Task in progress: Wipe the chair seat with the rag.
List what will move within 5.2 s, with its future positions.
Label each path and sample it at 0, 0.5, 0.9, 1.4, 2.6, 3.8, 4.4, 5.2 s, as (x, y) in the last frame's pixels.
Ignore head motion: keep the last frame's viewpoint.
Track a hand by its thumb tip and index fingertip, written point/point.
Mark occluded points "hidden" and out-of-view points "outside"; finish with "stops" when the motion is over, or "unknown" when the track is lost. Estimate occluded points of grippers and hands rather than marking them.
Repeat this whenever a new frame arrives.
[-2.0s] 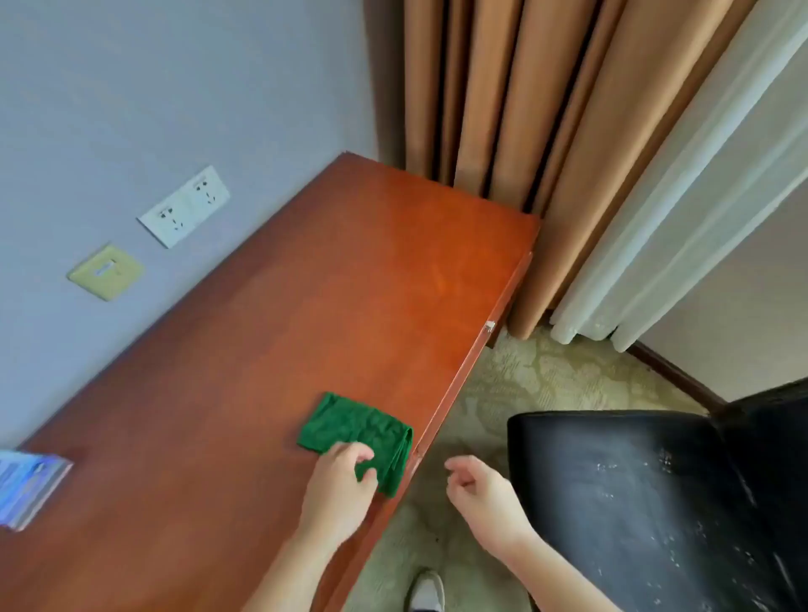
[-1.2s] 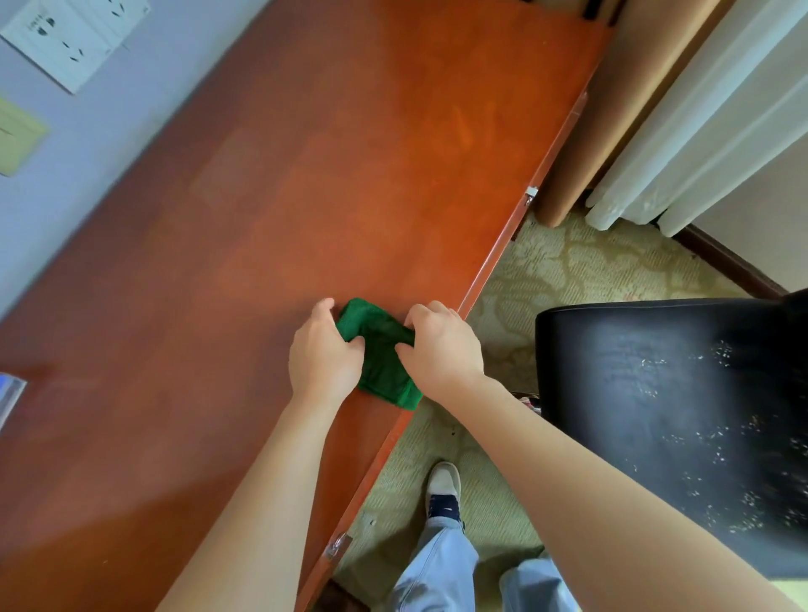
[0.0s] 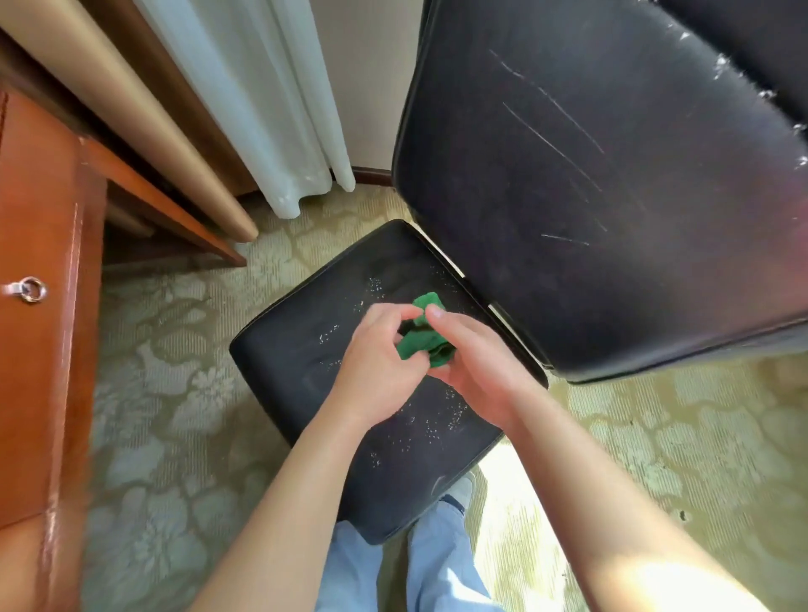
green rag: (425, 334) (365, 305) (362, 304) (404, 262) (369, 279) (426, 256) (369, 288) (360, 292)
left hand: (417, 350)/(429, 314) (356, 296)/(363, 290) (357, 289)/(356, 284) (328, 289)/(336, 281) (312, 304)/(314, 278) (343, 300)/(342, 269) (344, 299)/(343, 265) (340, 298)/(335, 262)
right hand: (425, 316)/(405, 331) (390, 311)/(377, 272) (371, 317)/(361, 284) (412, 273)/(411, 267) (391, 288)/(374, 265) (440, 270)/(442, 244) (389, 290)/(366, 282) (382, 297)/(360, 285)

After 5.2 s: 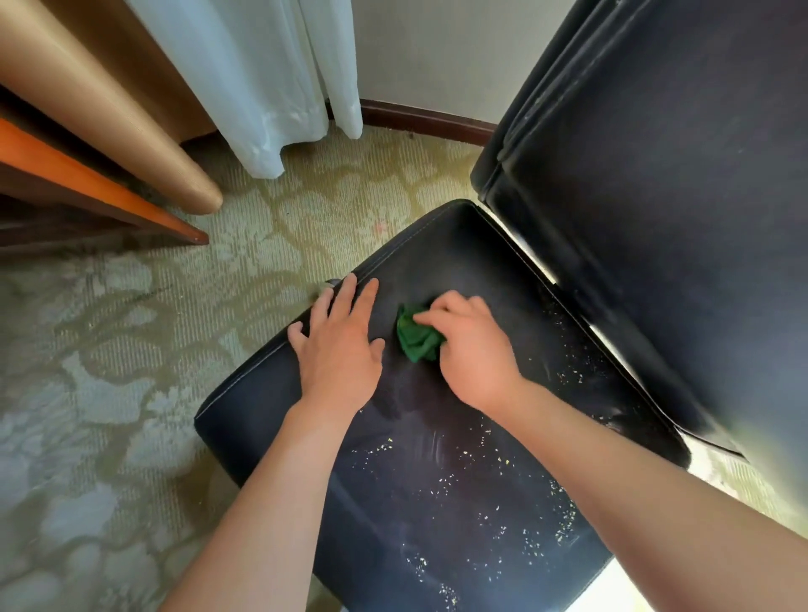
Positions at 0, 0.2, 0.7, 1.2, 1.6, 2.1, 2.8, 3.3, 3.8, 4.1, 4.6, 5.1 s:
green rag: (419, 333) (470, 285) (371, 394) (363, 359) (343, 457) (386, 403) (367, 431) (332, 422) (381, 588) (468, 385) (425, 543) (484, 456)
left hand: (378, 335)/(368, 273) (324, 339)/(322, 293) (287, 386)/(272, 338) (283, 505)/(238, 470) (285, 499)/(247, 462) (323, 507)/(299, 463) (296, 523)/(298, 461) (289, 522)/(264, 472) (290, 518)/(276, 466) (340, 497)/(323, 448) (341, 488)/(323, 444) (391, 464)/(374, 418)
right hand: (452, 338)/(413, 314) (503, 310)/(469, 271) (401, 398)/(361, 378) (406, 365)/(358, 339) (377, 441)/(332, 452) (424, 409)/(379, 390) (402, 443)/(361, 424) (368, 418)/(318, 396) (400, 567)/(363, 584) (511, 400)/(466, 365) (462, 524)/(411, 517) (516, 469)/(474, 449)

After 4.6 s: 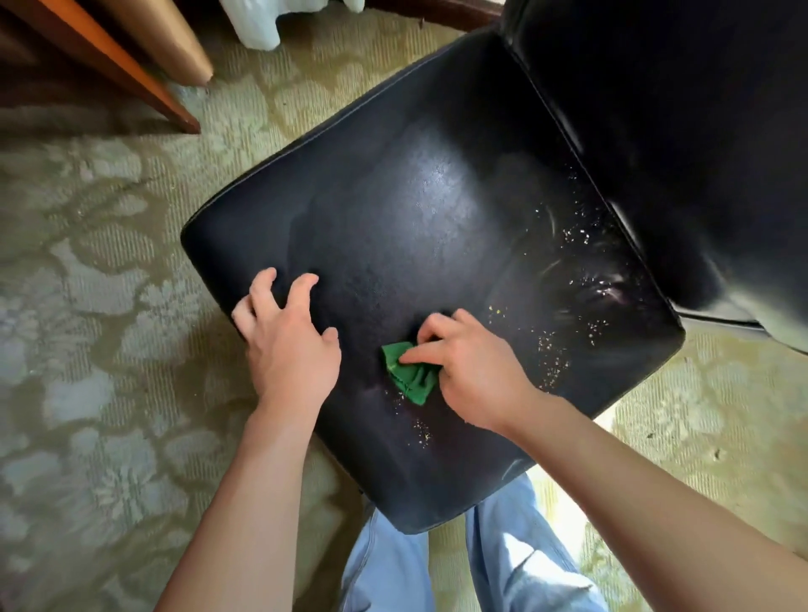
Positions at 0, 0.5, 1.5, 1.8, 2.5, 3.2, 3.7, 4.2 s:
green rag: (412, 370) (477, 299) (506, 285) (558, 154) (554, 140) (518, 281) (611, 246) (649, 307)
left hand: (329, 327)/(312, 280) (381, 306)/(365, 258) (443, 269)/(432, 208) (444, 270)/(431, 209) (442, 253)/(434, 206) (444, 262)/(433, 209) (464, 302)/(466, 238) (467, 305)/(471, 246)
right hand: (450, 351)/(399, 349) (509, 311)/(467, 293) (541, 276)/(498, 259) (585, 190)/(575, 135) (579, 179)/(560, 120) (553, 293)/(514, 270) (620, 273)/(620, 234) (664, 341)/(663, 297)

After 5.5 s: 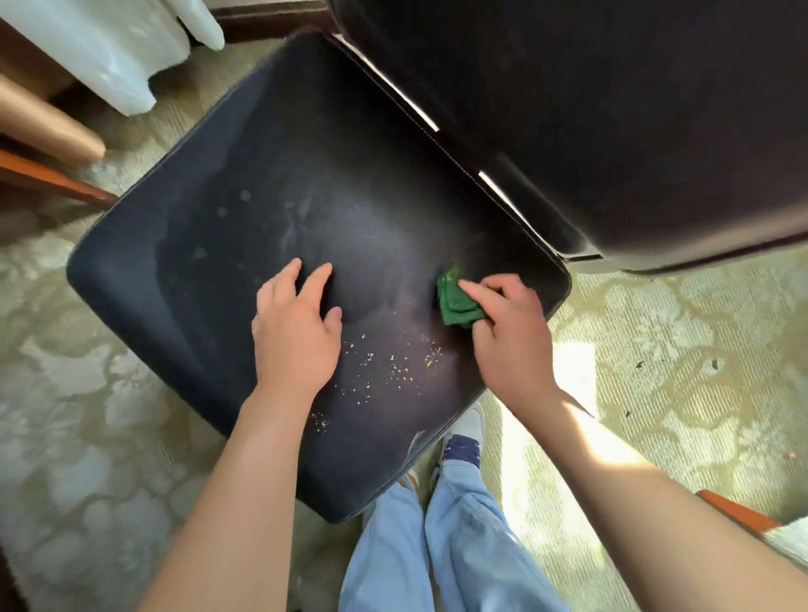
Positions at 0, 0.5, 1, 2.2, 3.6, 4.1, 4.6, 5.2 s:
green rag: (460, 298) (348, 367) (422, 354) (268, 350) (332, 402) (405, 424) (351, 516) (354, 553)
left hand: (335, 308)/(323, 265) (271, 362)/(261, 321) (270, 382)/(261, 338) (240, 424)/(220, 374) (244, 424)/(224, 375) (284, 445)/(255, 387) (303, 448)/(267, 393) (317, 452)/(283, 398)
right hand: (482, 324)/(457, 285) (374, 366)/(343, 350) (440, 379)/(432, 339) (295, 352)/(260, 341) (359, 412)/(325, 387) (438, 442)/(406, 407) (378, 532)/(350, 501) (382, 563)/(352, 533)

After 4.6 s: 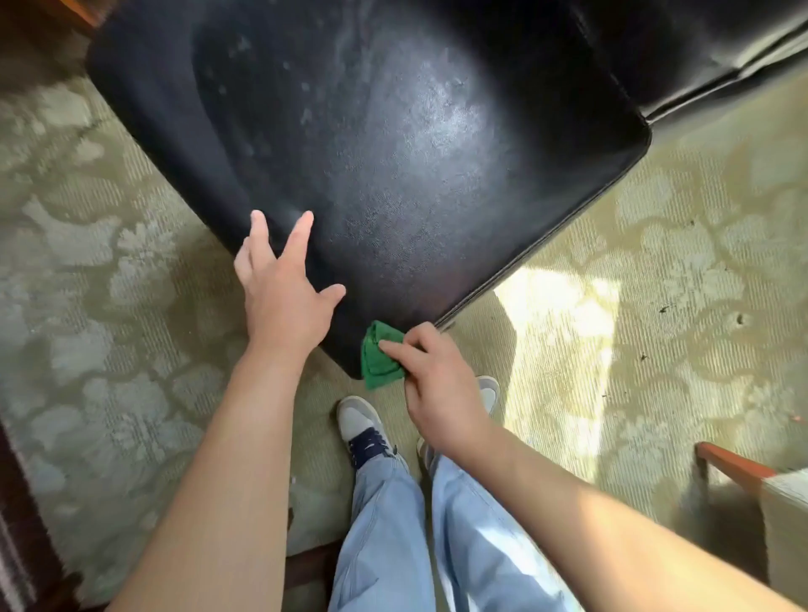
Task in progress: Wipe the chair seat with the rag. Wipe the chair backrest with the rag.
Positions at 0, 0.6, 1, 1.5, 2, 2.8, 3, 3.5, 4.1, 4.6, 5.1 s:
green rag: (383, 355) (378, 399) (424, 292) (403, 269) (347, 211) (281, 241) (251, 159) (253, 150) outside hidden hidden
left hand: (337, 284)/(305, 214) (351, 290)/(323, 222) (338, 290)/(327, 228) (298, 270)/(285, 218) (244, 217)/(224, 172) (198, 174)/(182, 122) (199, 174)/(184, 125) (215, 178)/(187, 128) (244, 198)/(223, 187) unknown
right hand: (412, 370)/(381, 344) (407, 411)/(376, 383) (448, 315)/(423, 282) (439, 282)/(404, 254) (388, 208)/(341, 195) (304, 219)/(270, 237) (285, 132)/(249, 147) (296, 135)/(247, 139) outside unknown

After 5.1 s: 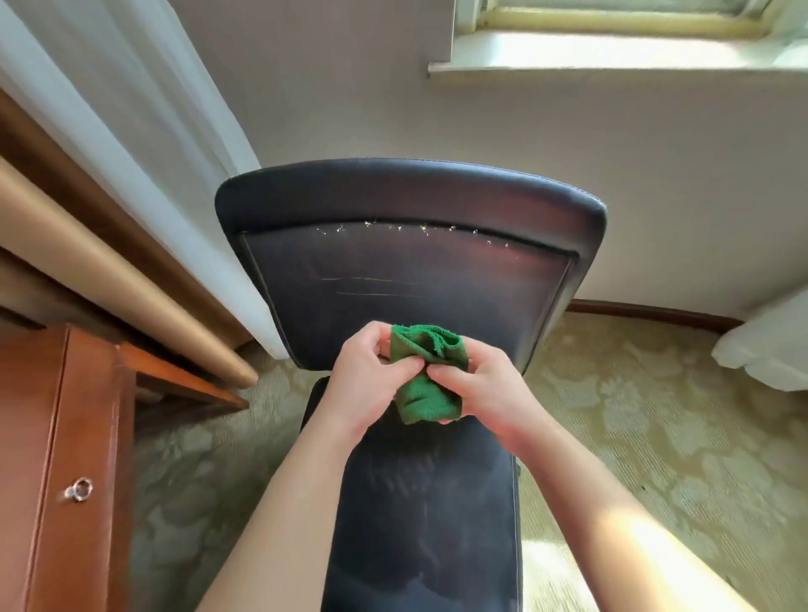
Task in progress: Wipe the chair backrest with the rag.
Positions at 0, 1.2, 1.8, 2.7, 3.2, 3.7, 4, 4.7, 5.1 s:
green rag: (427, 370) (515, 264) (446, 242) (408, 233) (433, 245) (377, 234) (362, 243) (309, 239) (342, 238)
left hand: (419, 362)/(411, 343) (371, 195)/(362, 149) (323, 196)/(319, 156) (277, 204)/(269, 168) (283, 205)/(271, 168) (282, 206)/(273, 168) (276, 204)/(263, 159) (236, 223)/(225, 175) (239, 223)/(223, 172)
right hand: (432, 370)/(418, 349) (511, 273)/(527, 239) (443, 256)/(448, 220) (409, 232)/(404, 226) (433, 250)/(434, 223) (373, 245)/(373, 222) (364, 255)/(365, 218) (308, 253)/(309, 228) (344, 253)/(348, 215)

